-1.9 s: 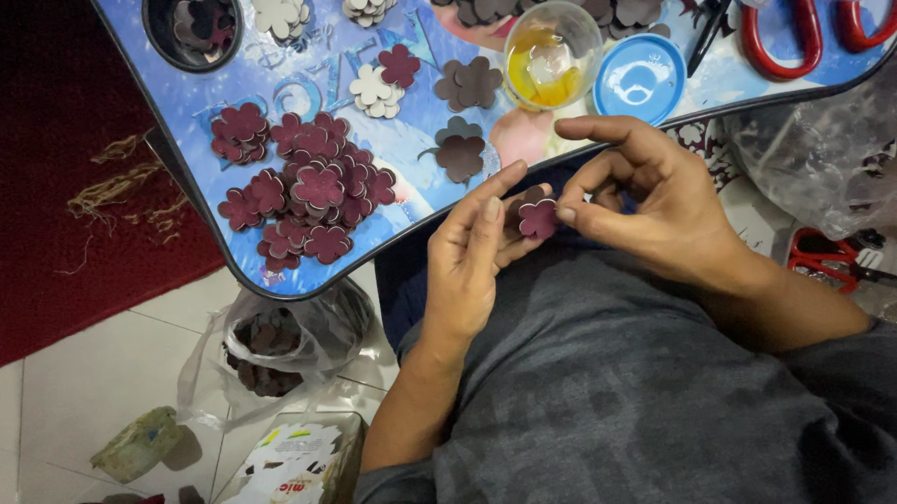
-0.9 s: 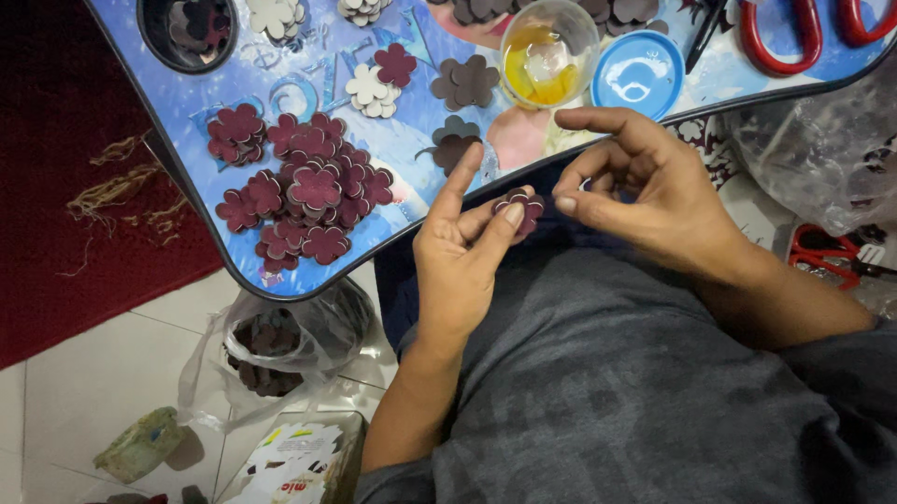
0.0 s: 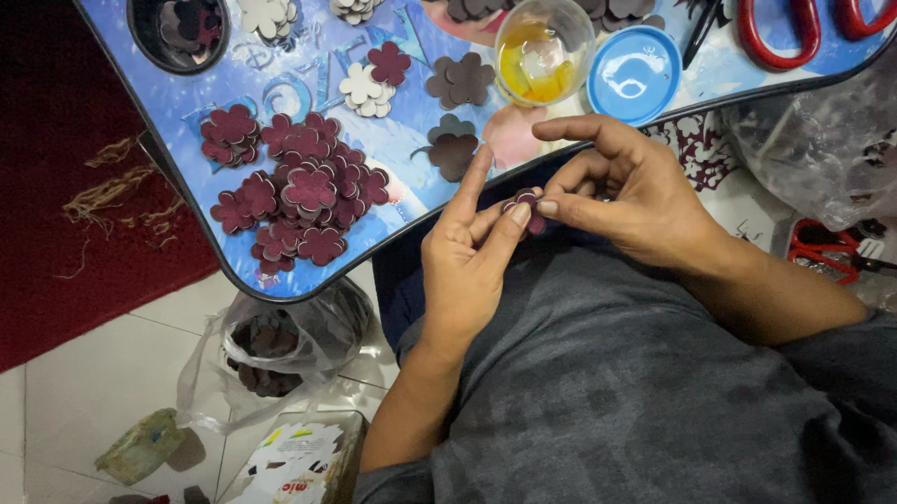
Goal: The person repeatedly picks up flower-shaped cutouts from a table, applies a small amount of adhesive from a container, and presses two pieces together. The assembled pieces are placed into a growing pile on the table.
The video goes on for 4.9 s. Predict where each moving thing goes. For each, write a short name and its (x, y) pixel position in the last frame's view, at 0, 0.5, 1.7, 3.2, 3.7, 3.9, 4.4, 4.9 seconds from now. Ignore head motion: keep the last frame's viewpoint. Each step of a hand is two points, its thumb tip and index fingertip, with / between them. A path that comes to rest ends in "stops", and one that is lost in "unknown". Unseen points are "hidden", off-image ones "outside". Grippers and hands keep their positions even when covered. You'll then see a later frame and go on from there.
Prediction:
maroon flower cutout with white back: (526, 210) (534, 205) (366, 183) hidden (331, 163) stops
maroon flower cutout with white back: (388, 63) (388, 63) (388, 63) (397, 57) (422, 81) (434, 92) (502, 142) (514, 161)
left hand: (521, 209)/(485, 147) (531, 216)/(470, 145) (362, 199)/(275, 160) (408, 80)/(388, 52) (416, 82)/(409, 53) (421, 107)/(406, 67) (479, 155)/(460, 102) (496, 174)/(471, 113)
right hand: (552, 208)/(540, 133) (558, 201)/(547, 125) (572, 187)/(565, 107) (505, 127)/(529, 56) (528, 147)/(570, 87) (530, 151)/(571, 96) (561, 191)/(547, 159) (561, 175)/(529, 160)

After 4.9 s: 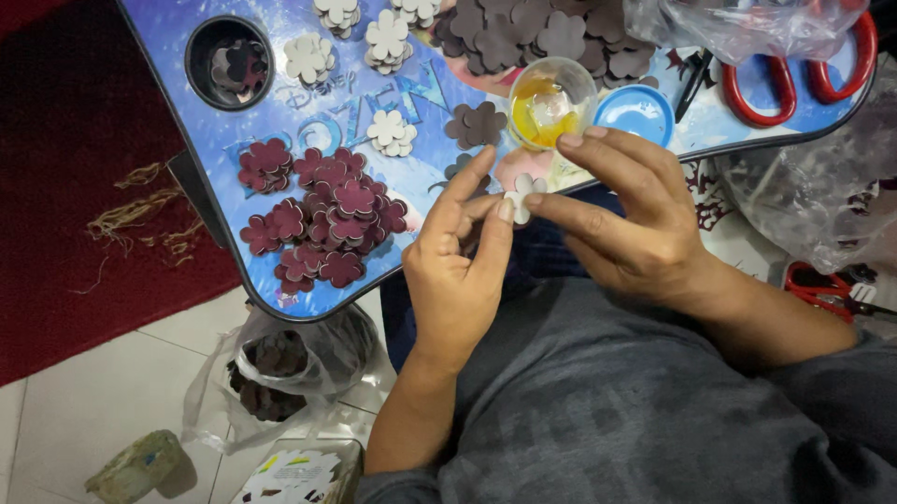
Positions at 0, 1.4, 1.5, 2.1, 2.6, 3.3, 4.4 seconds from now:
maroon flower cutout with white back: (523, 197) (562, 202) (560, 203) (560, 208) (566, 255) (559, 246) (538, 246)
dark brown flower cutout: (484, 123) (484, 123) (484, 123) (486, 118) (497, 198) (543, 239) hidden
left hand: (506, 209)/(485, 154) (452, 183)/(441, 157) (457, 182)/(444, 157) (487, 126)/(472, 94) (485, 193)/(478, 164) (507, 239)/(527, 204) (535, 253)/(515, 198)
right hand: (565, 212)/(537, 197) (584, 206)/(598, 161) (586, 203)/(600, 158) (586, 209)/(597, 165) (597, 248)/(595, 170) (583, 239)/(579, 153) (573, 231)/(570, 153)

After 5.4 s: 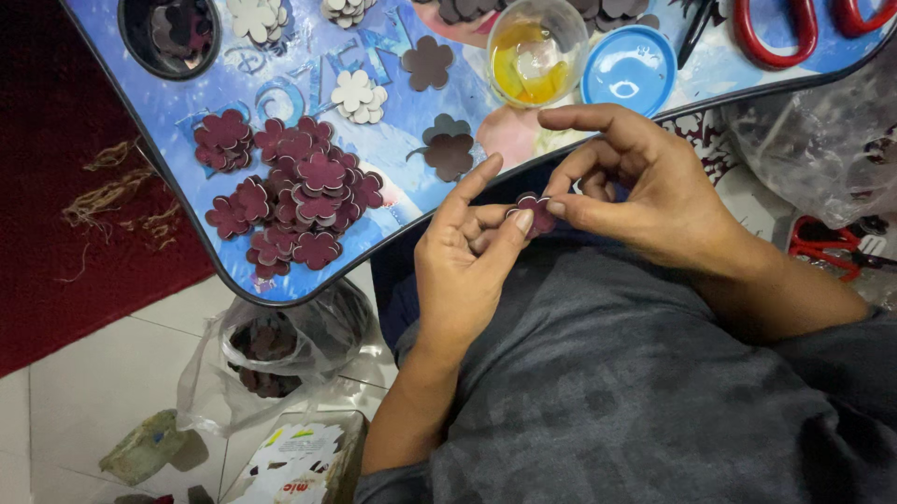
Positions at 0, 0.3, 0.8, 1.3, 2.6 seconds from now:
left hand: (524, 218)/(496, 160) (523, 218)/(498, 159) (527, 221)/(490, 154) (539, 220)/(499, 150) (360, 78)/(331, 48)
right hand: (560, 208)/(546, 118) (559, 212)/(547, 120) (549, 223)/(539, 124) (557, 207)/(548, 121) (508, 116)/(533, 47)

